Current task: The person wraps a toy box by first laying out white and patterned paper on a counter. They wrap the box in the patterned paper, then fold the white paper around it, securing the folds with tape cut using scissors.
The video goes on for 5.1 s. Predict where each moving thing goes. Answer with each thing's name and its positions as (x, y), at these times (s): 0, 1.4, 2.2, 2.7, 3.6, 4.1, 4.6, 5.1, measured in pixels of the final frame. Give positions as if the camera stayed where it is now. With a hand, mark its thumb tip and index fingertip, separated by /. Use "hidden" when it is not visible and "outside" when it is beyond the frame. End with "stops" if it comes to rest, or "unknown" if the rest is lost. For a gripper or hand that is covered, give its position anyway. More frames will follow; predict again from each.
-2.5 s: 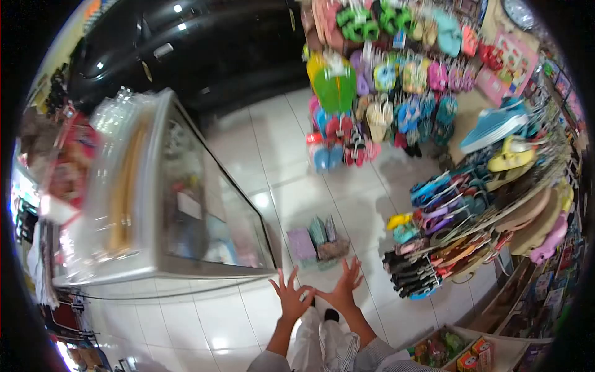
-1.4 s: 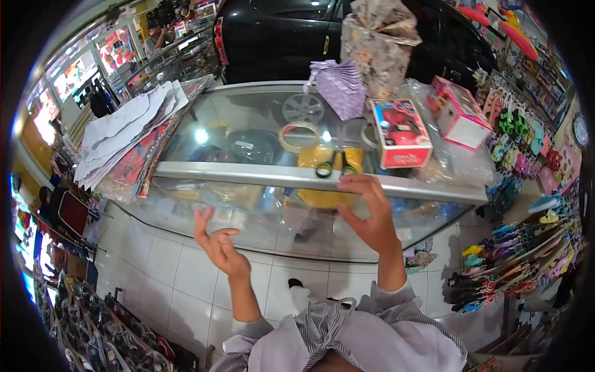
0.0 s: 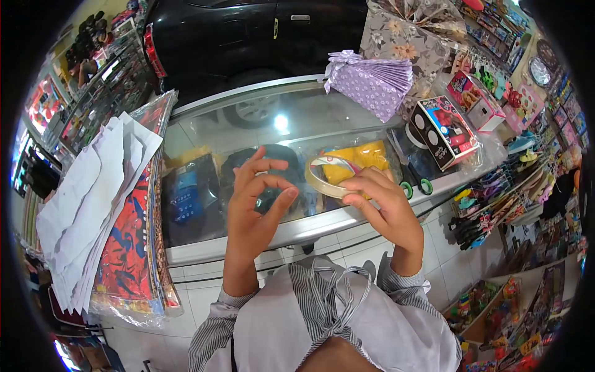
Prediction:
green daisy wrapping paper with white back: (84, 200) (84, 200) (72, 205) (55, 155) (208, 208) (219, 203) (235, 193) (251, 185)
beige tape roll: (333, 176) (403, 143) stops
left hand: (292, 193)/(288, 190) (243, 207)/(238, 198) (102, 217)/(92, 202) unknown
right hand: (347, 204)/(343, 187) (414, 158)/(413, 145) (355, 209)/(352, 179) (328, 243)/(326, 212) (328, 203)/(328, 176) (361, 191)/(363, 166) (293, 234)/(289, 209) (290, 243)/(284, 221)

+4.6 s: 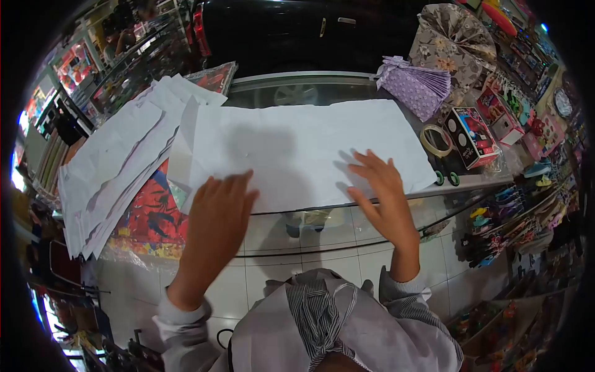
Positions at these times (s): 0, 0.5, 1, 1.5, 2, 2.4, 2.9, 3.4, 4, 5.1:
left hand: (255, 198)/(250, 177) (245, 153)/(237, 157) (215, 147)/(215, 151) (247, 130)/(244, 130) (244, 130)/(241, 130) (250, 111)/(252, 126) (361, 162)/(364, 171) (375, 158)/(379, 142) (369, 175)/(373, 168) (365, 171)/(369, 161)
right hand: (355, 188)/(353, 167) (345, 201)/(342, 181) unknown

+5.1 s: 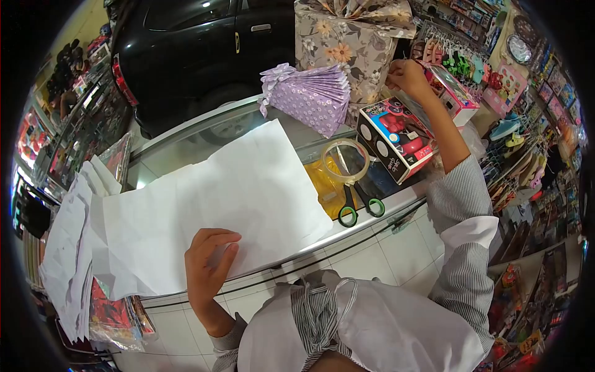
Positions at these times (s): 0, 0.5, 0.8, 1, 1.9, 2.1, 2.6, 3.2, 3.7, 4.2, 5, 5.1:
green daisy wrapping paper with white back: (214, 212) (214, 212) (214, 212) (214, 212) (214, 212) (214, 212) (214, 212) (208, 204) (191, 193) (204, 199) (252, 189) (251, 190)
red and black toy box: (397, 139) (397, 139) (397, 139) (392, 137) (193, 198) (195, 205) (195, 204) (198, 205) (198, 205) (177, 209) (182, 206) (182, 206)
left hand: (237, 246)/(236, 236) (241, 249)/(241, 239) (245, 249)/(245, 235) (249, 253)/(248, 235) (202, 270)/(193, 244) (201, 271)/(192, 245) (202, 271)/(192, 245) (180, 265)/(174, 240) (195, 253)/(189, 228) (187, 253)/(176, 220) (189, 252)/(184, 225) (189, 252)/(184, 224)
right hand: (386, 76)/(385, 73) (396, 76)/(397, 72) (393, 128)/(409, 109) (388, 152)/(405, 105) (182, 224)/(192, 187) (213, 203)/(215, 170) (215, 233)/(214, 202) (301, 186)/(316, 166) (224, 193)/(218, 158) (192, 235)/(192, 216) (192, 167)/(196, 163) (205, 141)/(207, 144)

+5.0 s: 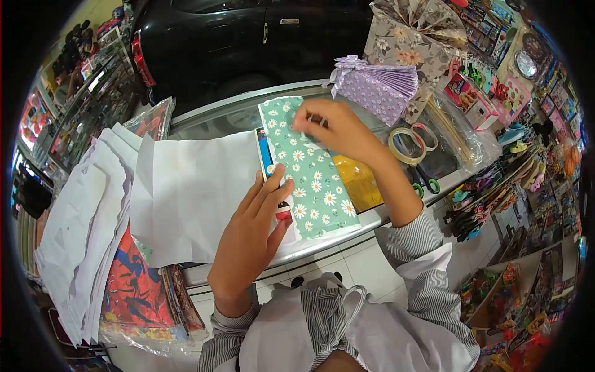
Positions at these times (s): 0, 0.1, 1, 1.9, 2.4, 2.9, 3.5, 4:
green daisy wrapping paper with white back: (297, 172) (297, 172) (276, 182) (242, 180) (245, 184) (228, 196) (234, 190) (237, 196)
red and black toy box: (271, 169) (271, 169) (266, 166) (257, 162) (256, 166) (278, 174) stops
left hand: (284, 220)/(291, 185) (284, 220)/(291, 185) (283, 228)/(293, 182) (263, 235)/(280, 183) (265, 231)/(282, 184) (187, 219)/(161, 179) (152, 242)/(121, 231) (208, 190)/(186, 173)
right hand: (296, 127)/(298, 125) (306, 105)/(307, 109) (472, 113)/(471, 102) (430, 82)/(424, 77) (447, 91)/(449, 71) (358, 190)/(342, 154) (323, 216)/(318, 187) (332, 198)/(319, 183)

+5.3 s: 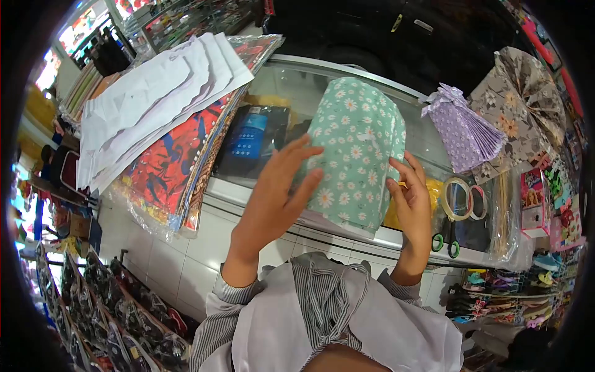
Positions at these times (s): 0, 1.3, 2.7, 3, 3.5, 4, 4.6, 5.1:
green daisy wrapping paper with white back: (353, 153) (312, 169) (312, 162) (309, 162) (286, 161) (287, 159) stops
left hand: (315, 177)/(319, 152) (313, 151)/(308, 142) (310, 133)/(308, 130) (307, 136)/(311, 131) (280, 172)/(266, 136) (276, 175)/(262, 133) (285, 143)/(279, 139) (278, 131)/(271, 129)
right hand: (388, 181)/(391, 160) (343, 205)/(354, 156) unknown

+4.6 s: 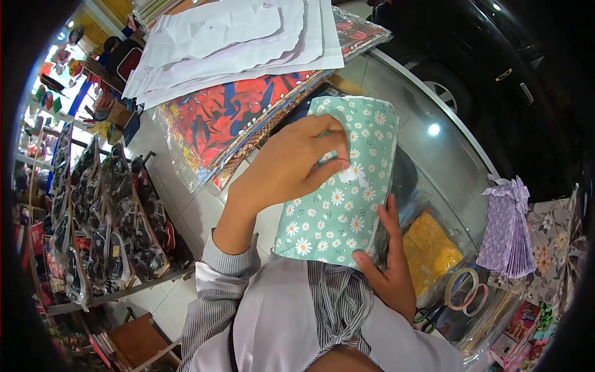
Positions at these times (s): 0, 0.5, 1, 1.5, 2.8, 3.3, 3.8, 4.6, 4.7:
left hand: (343, 165)/(339, 158) (343, 147)/(337, 141) (325, 99)/(322, 101) (348, 153)/(347, 142) (292, 141)/(289, 139) (302, 154)/(299, 146) (291, 152)/(290, 151) (294, 158)/(295, 151) (296, 162)/(295, 154)
right hand: (356, 257)/(378, 207) (357, 258)/(379, 208) (358, 257)/(379, 208) (357, 257)/(380, 209) (358, 257)/(379, 210) (368, 245)/(382, 212) (356, 235)/(362, 200) (357, 245)/(364, 205) (358, 245)/(364, 205)

